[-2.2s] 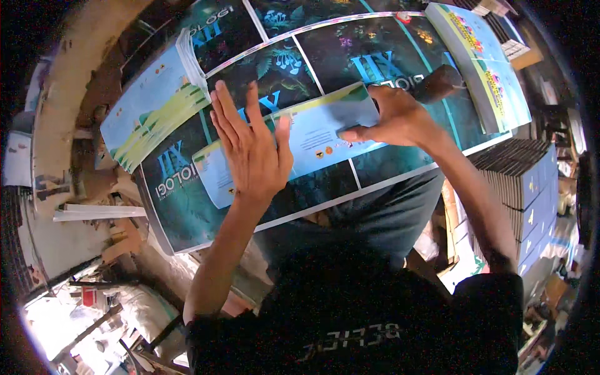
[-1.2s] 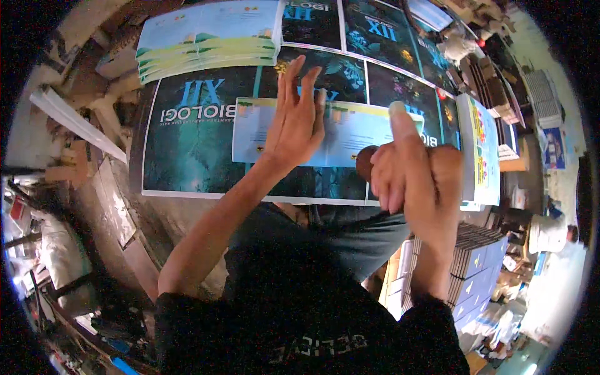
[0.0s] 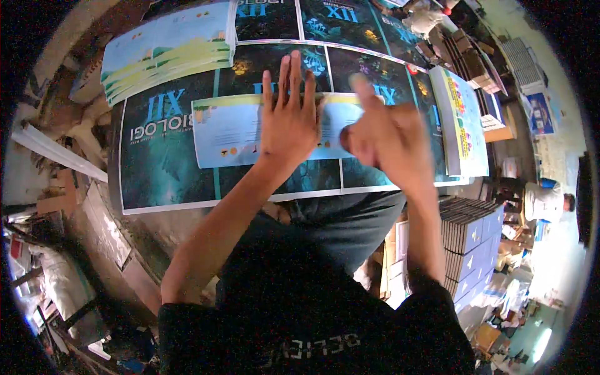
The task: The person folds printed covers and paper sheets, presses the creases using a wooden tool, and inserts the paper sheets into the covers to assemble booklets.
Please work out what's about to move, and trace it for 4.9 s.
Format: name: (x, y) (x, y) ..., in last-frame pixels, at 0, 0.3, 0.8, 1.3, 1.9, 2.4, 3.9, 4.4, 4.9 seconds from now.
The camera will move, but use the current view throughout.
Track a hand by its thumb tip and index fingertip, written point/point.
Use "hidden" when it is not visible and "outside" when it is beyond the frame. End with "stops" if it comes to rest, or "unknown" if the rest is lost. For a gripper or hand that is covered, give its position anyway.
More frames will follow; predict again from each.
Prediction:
dark wooden pressing tool: (370, 141) (374, 147) (420, 144) (412, 145) (395, 151) (283, 149) (213, 159) (197, 165) (224, 150)
bunch of folded blue printed covers: (292, 128) (286, 126) (289, 126) (289, 129) (292, 123) (287, 116) (276, 121) (281, 127) (277, 126)
left hand: (322, 102)/(311, 74) (332, 107)/(322, 76) (350, 106)/(342, 77) (354, 110)/(349, 80) (362, 117)/(358, 85) (365, 118)/(351, 76) (306, 92)/(279, 58) (301, 95)/(278, 68) (288, 103)/(270, 77)
right hand: (367, 88)/(364, 150) (360, 106)/(354, 146) (407, 111)/(391, 155) (418, 110)/(404, 153) (422, 103)/(400, 149) (290, 105)/(315, 85) (197, 111)/(228, 107) (169, 125)/(203, 125) (220, 103)/(236, 88)

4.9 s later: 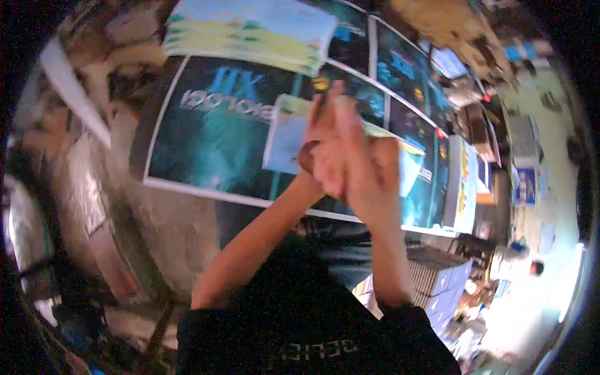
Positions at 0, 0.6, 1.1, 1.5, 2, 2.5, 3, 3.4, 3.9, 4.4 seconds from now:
dark wooden pressing tool: (337, 159) (398, 175) (443, 204) (444, 201) (442, 181) (364, 170) (417, 178) (444, 176) (449, 174) (448, 172)
bunch of folded blue printed covers: (345, 148) (364, 155) (366, 138) (353, 143) (344, 131) (357, 137) (356, 138) (353, 141) (378, 160) (368, 156)
left hand: (362, 133)/(356, 104) (344, 183)/(355, 154) (331, 139)/(335, 127) (325, 167)/(338, 147) (313, 144)/(325, 137) (343, 134)/(368, 112) (357, 137)/(371, 105) (374, 147)/(384, 113) (382, 171)/(401, 136) (290, 135)/(256, 91)
right hand: (356, 118)/(359, 109) (406, 136)/(383, 166) (465, 181)/(439, 198) (467, 180)/(439, 191) (459, 153)/(423, 175) (373, 139)/(357, 157) (431, 152)/(407, 168) (456, 155)/(430, 174) (458, 143)/(442, 157) (404, 208)/(422, 192)

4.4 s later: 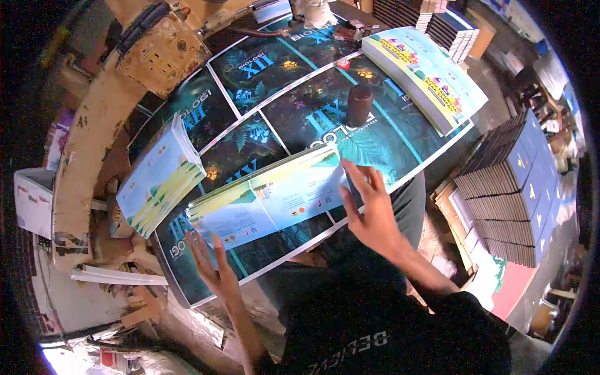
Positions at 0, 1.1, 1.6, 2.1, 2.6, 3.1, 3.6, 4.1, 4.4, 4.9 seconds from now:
bunch of folded blue printed covers: (267, 199) (240, 216) (259, 233) (159, 225) (196, 227) (218, 195) (142, 182) (146, 173) stops
single creased sheet with white back: hidden (241, 274) (252, 258) (252, 258) (252, 258) (252, 258) (252, 258) (252, 258) (307, 223) (284, 201)
left hand: (217, 239)/(186, 233) (248, 240)/(188, 217) (239, 243)/(216, 224) (168, 253)/(144, 230) (190, 245)/(161, 217) (209, 253)/(230, 223) (158, 176)/(154, 173) (183, 209)/(177, 205) (259, 232)/(237, 200) (240, 217)/(219, 191)
right hand: (350, 191)/(347, 162) (334, 214)/(346, 155) (336, 212)/(339, 179) (341, 204)/(356, 113) (336, 187)/(335, 123) (336, 156)/(342, 134) (297, 168)/(292, 143) (402, 168)/(400, 158) (430, 92)/(442, 92) (426, 94)/(440, 92)

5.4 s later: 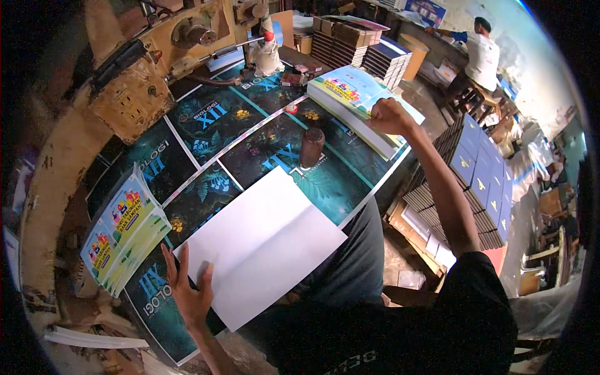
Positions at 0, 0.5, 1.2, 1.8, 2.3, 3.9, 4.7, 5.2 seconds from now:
single creased sheet with white back: (261, 247) (267, 265) stops
bunch of printed covers with white backs: (364, 101) (366, 102) (364, 34) (259, 271) (235, 252) (266, 271) stops
left hand: (209, 267)/(186, 245) (205, 270)/(181, 251) (200, 281)/(173, 266) (197, 307)/(189, 297) (183, 308)/(169, 296) (246, 343)/(220, 313) (236, 336)/(223, 312) (224, 325)/(211, 312)
right hand: (367, 122)/(376, 117) (373, 119)/(369, 108) (454, 41)/(445, 22) (325, 295)/(307, 294) (316, 221)/(310, 206) (342, 232)/(318, 212) (345, 239)/(312, 229) (337, 234)/(313, 227)

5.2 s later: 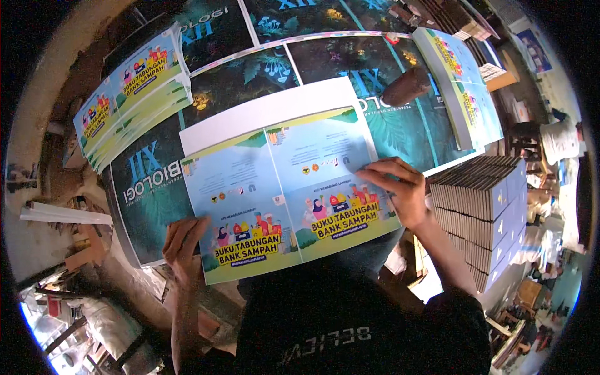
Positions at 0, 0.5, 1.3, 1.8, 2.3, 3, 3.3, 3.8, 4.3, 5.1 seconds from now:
dark wooden pressing tool: (406, 87) (406, 87) (406, 87) (406, 87) (409, 88) (274, 202) (295, 197) (336, 171) (361, 170) (386, 160)
bunch of printed covers with white backs: (286, 199) (283, 190) (280, 147) (281, 146) (279, 148) (272, 148) (274, 140) (271, 144) (270, 152) (265, 149)
left hand: (210, 237)/(201, 218) (217, 216)/(187, 195) (255, 168)/(223, 90) (275, 122)/(255, 89) (282, 112)/(256, 79) (255, 113)/(229, 80) (281, 113)/(256, 82) (316, 116)/(282, 73) (315, 109)/(293, 73) (337, 110)/(316, 76)
right hand: (382, 192)/(364, 171) (359, 177)/(372, 160) (333, 161)/(358, 117) (342, 146)/(364, 105) (408, 49)/(402, 66) (243, 157)/(268, 187) (254, 141)/(297, 188) (296, 125)/(320, 168) (339, 115)/(354, 164) (379, 102)/(394, 159)

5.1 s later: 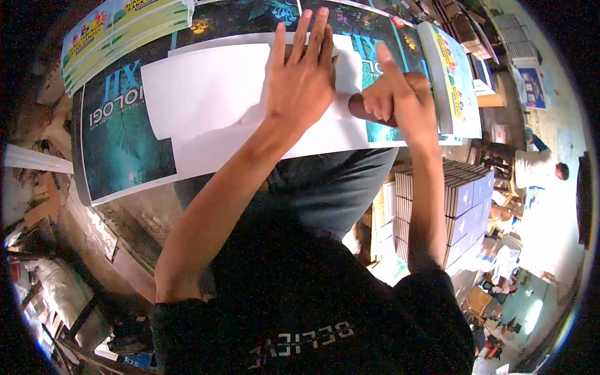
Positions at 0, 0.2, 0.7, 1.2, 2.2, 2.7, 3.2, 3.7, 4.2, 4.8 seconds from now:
dark wooden pressing tool: (380, 107) (422, 118) (369, 99) (220, 122) (197, 101) (133, 136) (316, 36) (414, 74) (441, 66) (441, 66)
bunch of printed covers with white backs: (248, 86) (259, 84) (256, 78) (260, 78) (253, 74) (251, 82) (253, 80) (266, 80) (262, 101) (260, 62)
left hand: (333, 60)/(322, 25) (334, 59)/(327, 30) (345, 66)/(332, 29) (335, 58)/(306, 12) (287, 52)/(251, 19) (279, 53)/(242, 23) (269, 49)/(241, 20) (218, 139)/(105, 102) (192, 147)/(146, 122) (149, 123)/(115, 88)
right hand: (382, 54)/(386, 110) (423, 74)/(400, 123) (398, 39)/(376, 103) (182, 93)/(218, 102) (168, 67)/(190, 31) (92, 100)/(151, 129) outside/(327, 27) (427, 52)/(422, 61) (334, 133)/(391, 81) (381, 103)/(386, 64)

